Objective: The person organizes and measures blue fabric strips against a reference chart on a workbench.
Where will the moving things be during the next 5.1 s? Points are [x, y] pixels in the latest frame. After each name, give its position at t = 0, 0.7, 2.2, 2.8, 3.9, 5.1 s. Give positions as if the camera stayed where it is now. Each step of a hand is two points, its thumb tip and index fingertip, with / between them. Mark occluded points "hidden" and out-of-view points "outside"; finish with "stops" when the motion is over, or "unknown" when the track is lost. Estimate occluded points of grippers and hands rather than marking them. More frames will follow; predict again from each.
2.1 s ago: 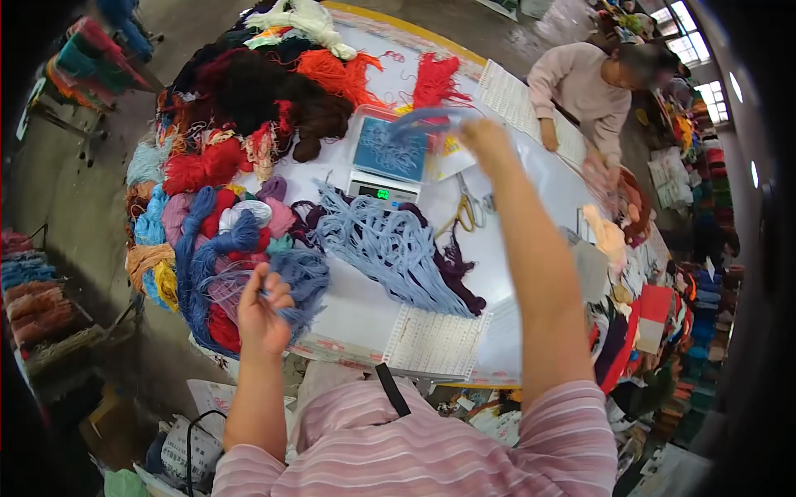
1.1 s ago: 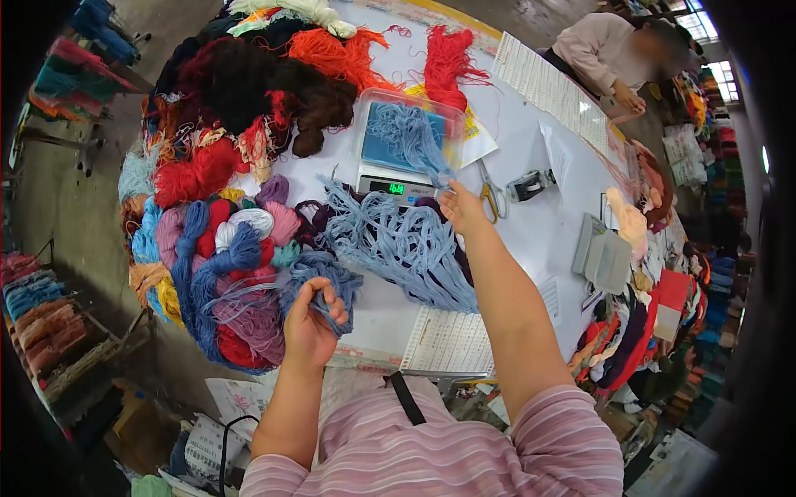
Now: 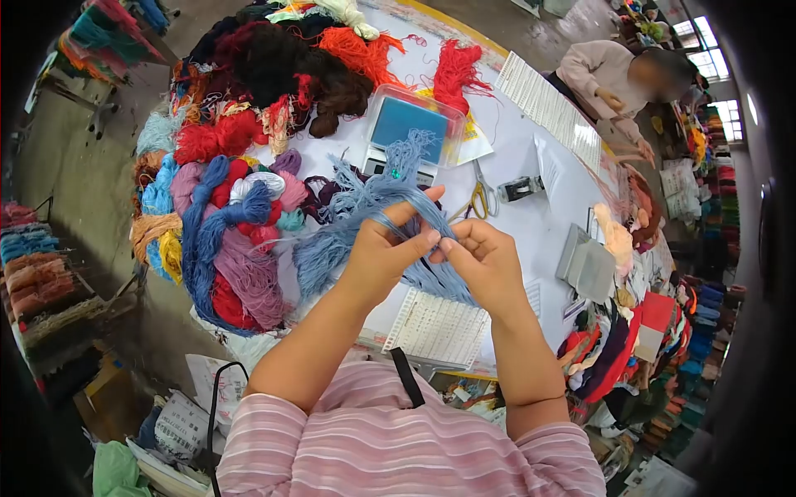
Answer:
large bundle of blue yarn: [331, 252] [327, 268] [300, 247] [303, 235] [327, 227] [522, 450]
thin hank of blue yarn: [410, 189] [427, 221] [572, 96] [425, 130] [427, 131] [532, 409]
left hand: [434, 231]/[437, 194] [417, 259]/[455, 238] [234, 227]/[240, 215] [254, 222]/[261, 210] [335, 230]/[352, 230] [546, 453]/[556, 415]
right hand: [445, 244]/[443, 244] [465, 256]/[461, 258] [677, 53]/[666, 55] [455, 185]/[453, 191] [446, 173]/[446, 173] [544, 451]/[539, 449]

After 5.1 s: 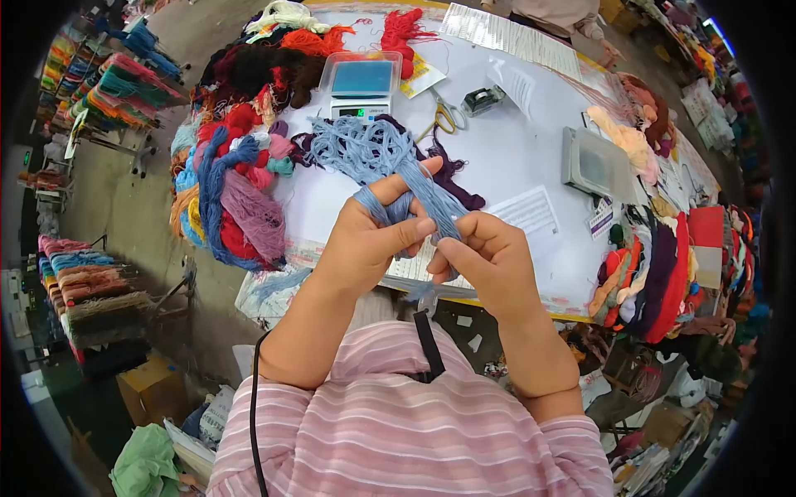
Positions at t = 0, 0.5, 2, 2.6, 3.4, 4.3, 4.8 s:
large bundle of blue yarn: [377, 209] [347, 202] [316, 199] [325, 203] [342, 199] [328, 206] [318, 221]
thin hank of blue yarn: [425, 193] [406, 191] [481, 207] [453, 210] [472, 218] [446, 217] [456, 221]
left hand: [431, 223]/[431, 165] [391, 215]/[405, 160] [367, 197]/[371, 198] [393, 208]/[389, 212] [393, 208]/[390, 212] [368, 199]/[374, 198] [392, 218]/[388, 212]
right hand: [448, 240]/[443, 240] [411, 233]/[407, 230] [441, 207]/[436, 209] [399, 208]/[399, 210] [403, 213]/[405, 208] stops

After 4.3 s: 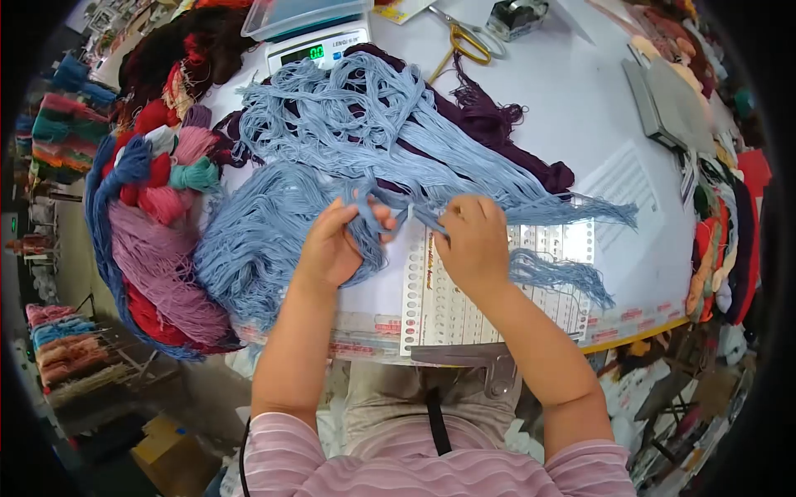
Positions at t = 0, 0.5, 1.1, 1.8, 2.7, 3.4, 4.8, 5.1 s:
large bundle of blue yarn: [264, 236] [256, 271] [240, 272] [247, 240] [220, 256] [240, 260] [227, 449] [226, 397]
thin hank of blue yarn: [522, 214] [542, 239] [399, 217] [350, 210] hidden hidden hidden hidden
left hand: [353, 203]/[366, 198] [414, 236]/[404, 224] [332, 214]/[316, 209] [246, 203]/[243, 210] [160, 176]/[157, 187] [383, 214]/[373, 216] [243, 442]/[305, 421] [254, 363]/[283, 347]
right hand: [443, 234]/[448, 223] [443, 230]/[447, 210] [426, 228]/[432, 210] [450, 201]/[451, 199] [436, 219]/[428, 204] [434, 214]/[433, 189] [363, 401]/[380, 390] [391, 372]/[383, 374]

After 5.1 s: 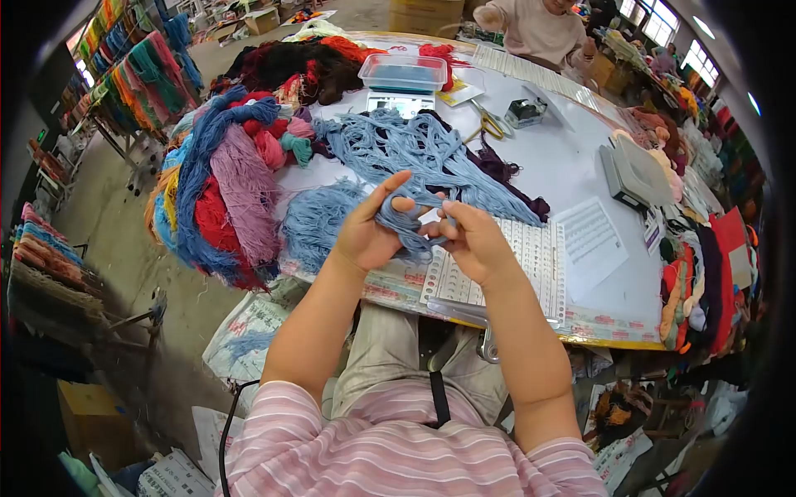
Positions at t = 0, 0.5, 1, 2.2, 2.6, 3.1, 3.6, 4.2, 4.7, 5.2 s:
large bundle of blue yarn: [323, 221] [314, 215] [296, 218] [366, 206] [352, 202] [373, 194] [378, 195] [361, 228] [335, 201] [386, 191]
left hand: [377, 185]/[406, 171] [162, 146]/[160, 153] [167, 130]/[166, 134] [464, 210]/[461, 216] [429, 179]/[426, 181] [459, 191]/[458, 182] [465, 203]/[463, 188] [353, 172]/[350, 173] [300, 99]/[299, 109] [376, 113]/[405, 106]
right hand: [452, 201]/[445, 208] [725, 235]/[720, 228] [743, 242]/[740, 237] [472, 215]/[472, 211] [474, 220]/[478, 212] [480, 214]/[484, 196] [472, 219]/[475, 205] [482, 206]/[485, 207] [471, 216]/[474, 205] [474, 192]/[476, 181]

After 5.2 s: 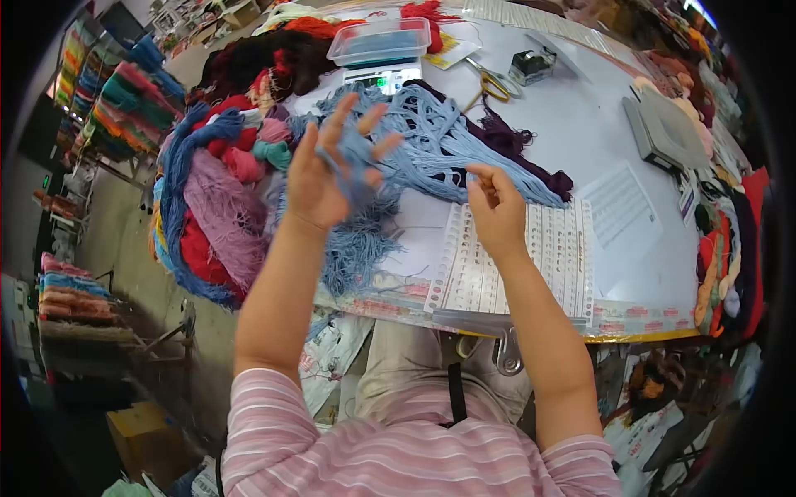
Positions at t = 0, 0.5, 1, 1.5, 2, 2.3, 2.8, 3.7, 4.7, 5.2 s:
large bundle of blue yarn: [348, 217] [338, 256] [321, 197] [335, 210] [368, 203] [365, 209] [351, 203] [367, 205] [371, 200] [374, 205]
left hand: [314, 122]/[356, 98] [338, 184]/[437, 169] [169, 179]/[168, 177] [442, 187]/[447, 185] [480, 203]/[479, 210] [484, 204]/[481, 212] [441, 169]/[439, 174] [485, 210]/[494, 176] [487, 211]/[503, 182] [347, 169]/[348, 171]
right hand: [470, 191]/[472, 174] [448, 215]/[444, 223] [735, 213]/[731, 208] [607, 180]/[594, 181] [493, 200]/[492, 206] [492, 210]/[492, 206] [497, 216]/[502, 200] [503, 204]/[499, 184] [490, 211]/[492, 197] [503, 196]/[503, 194]

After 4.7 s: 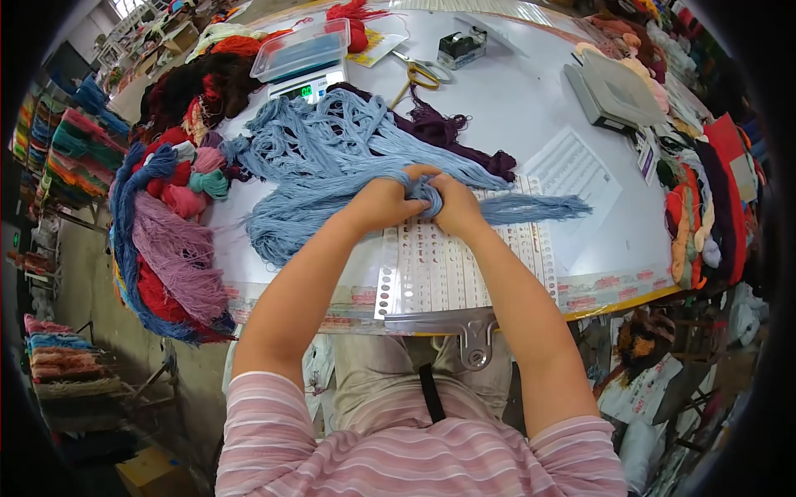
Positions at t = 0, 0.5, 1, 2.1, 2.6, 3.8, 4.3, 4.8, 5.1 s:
large bundle of blue yarn: [298, 217] [308, 220] [299, 222] [281, 220] [283, 283] [301, 236] [308, 229] [306, 232] [293, 227]
left hand: [420, 208]/[433, 175] [275, 189]/[277, 190] [278, 195]/[275, 197] [193, 190]/[255, 124] [204, 249]/[274, 175] [424, 208]/[426, 204] [429, 198]/[430, 206] [430, 196]/[431, 206] [374, 164]/[371, 169]
right hand: [427, 206]/[428, 191] [438, 188]/[438, 186] [438, 186]/[440, 186] [386, 206]/[386, 180] [354, 254]/[356, 253] [455, 188]/[454, 198] [441, 196]/[444, 201] [447, 207]/[444, 198] [445, 207]/[449, 192]

